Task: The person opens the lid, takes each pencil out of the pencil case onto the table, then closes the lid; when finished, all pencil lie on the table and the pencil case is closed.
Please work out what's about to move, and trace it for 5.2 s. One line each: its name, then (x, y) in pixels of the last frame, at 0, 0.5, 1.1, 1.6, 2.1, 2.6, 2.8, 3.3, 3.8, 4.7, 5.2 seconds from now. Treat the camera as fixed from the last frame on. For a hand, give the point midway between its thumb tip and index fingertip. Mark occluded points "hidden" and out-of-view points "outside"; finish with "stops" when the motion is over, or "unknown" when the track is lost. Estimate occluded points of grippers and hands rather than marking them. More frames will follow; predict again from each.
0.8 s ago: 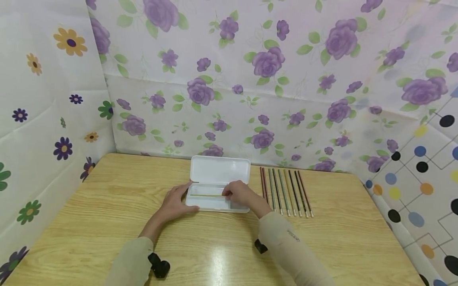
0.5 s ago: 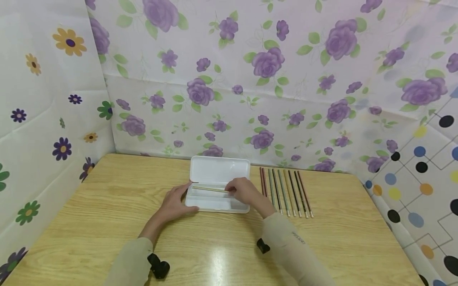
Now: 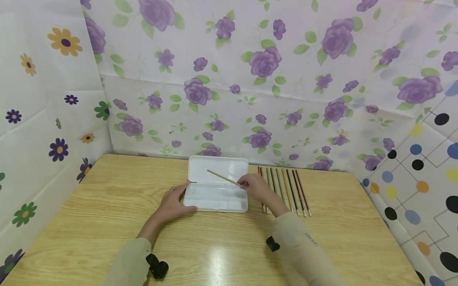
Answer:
yellow wooden pencil: (227, 179) (251, 176) (285, 172) (305, 188) (309, 194) stops
white pencil case lid: (218, 170) (218, 170) (218, 170) (218, 170) (218, 170) (218, 170) (218, 170) (218, 170) (218, 170) (218, 173) (215, 181)
right hand: (236, 185) (256, 181) (286, 179) (301, 186) (306, 194) (304, 194) (304, 191) (278, 174) (248, 160) (241, 166) (235, 181)

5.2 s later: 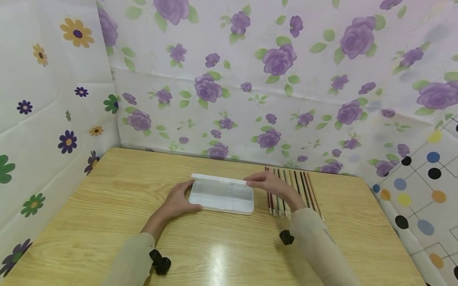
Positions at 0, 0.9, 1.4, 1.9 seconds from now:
white pencil case lid: (223, 180) (220, 193) stops
right hand: (243, 181) (237, 200) stops

